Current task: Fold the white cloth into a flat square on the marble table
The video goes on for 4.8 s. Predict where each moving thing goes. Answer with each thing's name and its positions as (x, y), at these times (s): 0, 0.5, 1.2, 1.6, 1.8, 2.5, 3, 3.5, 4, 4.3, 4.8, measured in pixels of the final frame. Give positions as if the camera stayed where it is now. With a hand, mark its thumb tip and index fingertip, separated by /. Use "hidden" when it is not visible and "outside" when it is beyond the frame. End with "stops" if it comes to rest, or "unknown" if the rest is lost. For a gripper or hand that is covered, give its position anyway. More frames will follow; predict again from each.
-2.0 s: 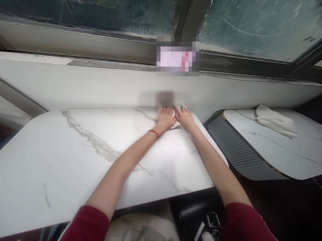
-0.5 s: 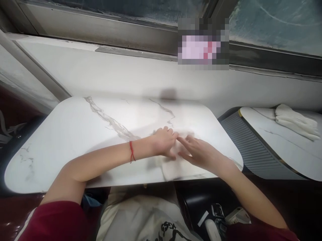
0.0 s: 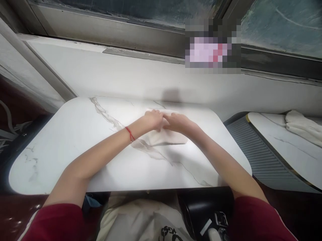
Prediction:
folded white cloth: (165, 129) (158, 114) (157, 109) (154, 113) (145, 132) (121, 142) (127, 113) (127, 112) (90, 151) (71, 146) (99, 108)
left hand: (158, 131)/(161, 119) (152, 114)/(153, 111) (153, 111)/(153, 103) (147, 116)/(150, 111) (139, 129)/(140, 131) (121, 120)/(115, 126) (123, 120)/(128, 115) (125, 119)/(127, 108) (97, 136)/(86, 138) (72, 129)/(60, 128) (95, 109)/(95, 107)
right hand: (166, 127)/(164, 119) (158, 113)/(158, 110) (157, 108)/(158, 101) (156, 112)/(156, 109) (153, 130)/(151, 130) (132, 148)/(129, 144) (140, 118)/(131, 114) (138, 119)/(131, 113) (105, 157)/(94, 150) (76, 154)/(63, 147) (103, 117)/(100, 111)

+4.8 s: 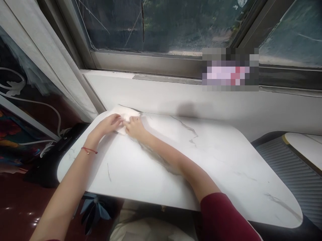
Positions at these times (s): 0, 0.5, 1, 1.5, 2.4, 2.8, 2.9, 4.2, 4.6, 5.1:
folded white cloth: (124, 119) (137, 128) (132, 170) (156, 128) (166, 120) (167, 130) (168, 141) (188, 126) stops
left hand: (122, 121)/(121, 119) (138, 128)/(135, 126) (145, 166)/(137, 158) (158, 124)/(155, 125) (165, 115)/(164, 115) (166, 125)/(165, 124) (166, 134)/(166, 132) (192, 122)/(191, 122) (193, 117)/(192, 118) (191, 120)/(189, 118)
right hand: (126, 128)/(124, 122) (147, 137)/(140, 126) (137, 183)/(145, 171) (156, 135)/(161, 128) (169, 121)/(169, 119) (172, 132)/(171, 128) (173, 142)/(172, 138) (195, 126)/(194, 125) (196, 122)/(194, 121) (195, 124)/(194, 121)

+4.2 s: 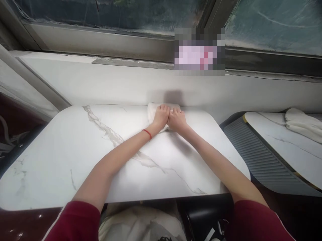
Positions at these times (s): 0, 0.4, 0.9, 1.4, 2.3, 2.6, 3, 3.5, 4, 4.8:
folded white cloth: (164, 116) (166, 113) (164, 116) (174, 145) (207, 135) (193, 119) (190, 115) (190, 118) (196, 168) (168, 126)
left hand: (166, 112)/(167, 112) (167, 107)/(167, 107) (166, 110)/(164, 108) (176, 137)/(174, 133) (203, 135)/(204, 133) (191, 119)/(192, 114) (189, 113)/(188, 109) (189, 119)/(188, 113) (189, 172)/(196, 163) (165, 128)/(164, 125)
right hand: (170, 116)/(170, 115) (171, 112)/(170, 110) (170, 114)/(170, 110) (180, 143)/(181, 134) (211, 133)/(217, 132) (195, 115)/(201, 114) (193, 110)/(197, 109) (193, 116)/(198, 112) (200, 167)/(209, 158) (171, 131)/(170, 121)

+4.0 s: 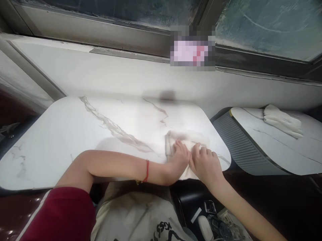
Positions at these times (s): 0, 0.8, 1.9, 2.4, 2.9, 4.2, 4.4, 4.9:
folded white cloth: (187, 154) (163, 118) (156, 110) (149, 139) (121, 148) (111, 107) (110, 108) (80, 150)
left hand: (181, 158)/(187, 150) (160, 120)/(160, 117) (154, 109)/(153, 105) (142, 138)/(140, 131) (122, 135)/(117, 134) (107, 117)/(112, 108) (104, 115)/(111, 107) (88, 134)/(76, 135)
right hand: (190, 152)/(198, 145) (166, 122)/(165, 113) (159, 109)/(158, 106) (149, 133)/(144, 130) (133, 158)/(130, 152) (119, 115)/(112, 111) (118, 117)/(111, 112) (86, 161)/(80, 155)

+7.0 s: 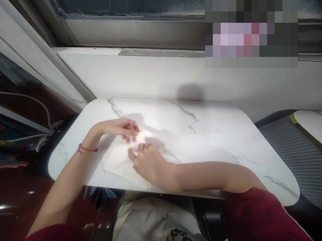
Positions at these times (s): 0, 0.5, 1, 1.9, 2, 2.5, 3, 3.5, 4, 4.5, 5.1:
folded white cloth: (129, 159) (146, 115) (144, 112) (161, 173) (162, 170) (166, 127) (168, 110) (169, 109) (170, 110) (184, 141) (204, 172)
left hand: (138, 136)/(138, 135) (141, 122)/(141, 114) (139, 121)/(141, 115) (156, 163)/(151, 162) (158, 158)/(152, 157) (163, 129)/(164, 122) (166, 112)/(167, 104) (168, 110)/(169, 101) (170, 114)/(171, 105) (184, 130)/(180, 123) (207, 178)/(206, 152)
right hand: (137, 164)/(131, 150) (152, 119)/(144, 112) (153, 117)/(146, 111) (173, 177)/(162, 172) (172, 171)/(162, 163) (170, 128)/(167, 124) (169, 111)/(167, 106) (172, 110)/(168, 105) (175, 113)/(170, 107) (189, 138)/(182, 131) (213, 170)/(210, 149)

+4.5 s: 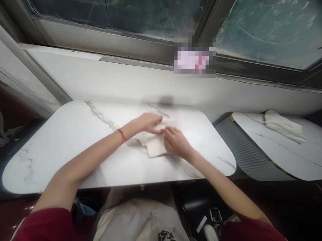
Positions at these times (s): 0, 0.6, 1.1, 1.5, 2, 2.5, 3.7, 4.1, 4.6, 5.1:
folded white cloth: (162, 138) (178, 161) (184, 141) (182, 122) (181, 115) (182, 114) (218, 158) (198, 127) (179, 113) (180, 113)
left hand: (161, 129)/(158, 123) (180, 166)/(179, 146) (187, 142)/(184, 128) (187, 124)/(182, 114) (186, 116)/(181, 108) (186, 114)/(182, 106) (225, 168)/(219, 149) (203, 132)/(198, 121) (184, 117)/(180, 108) (183, 118)/(180, 109)
right hand: (165, 135)/(160, 130) (184, 158)/(180, 142) (188, 135)/(183, 124) (188, 118)/(183, 111) (187, 111)/(183, 106) (187, 109)/(183, 105) (227, 157)/(220, 143) (204, 124)/(200, 118) (184, 111)/(181, 106) (185, 112)/(182, 107)

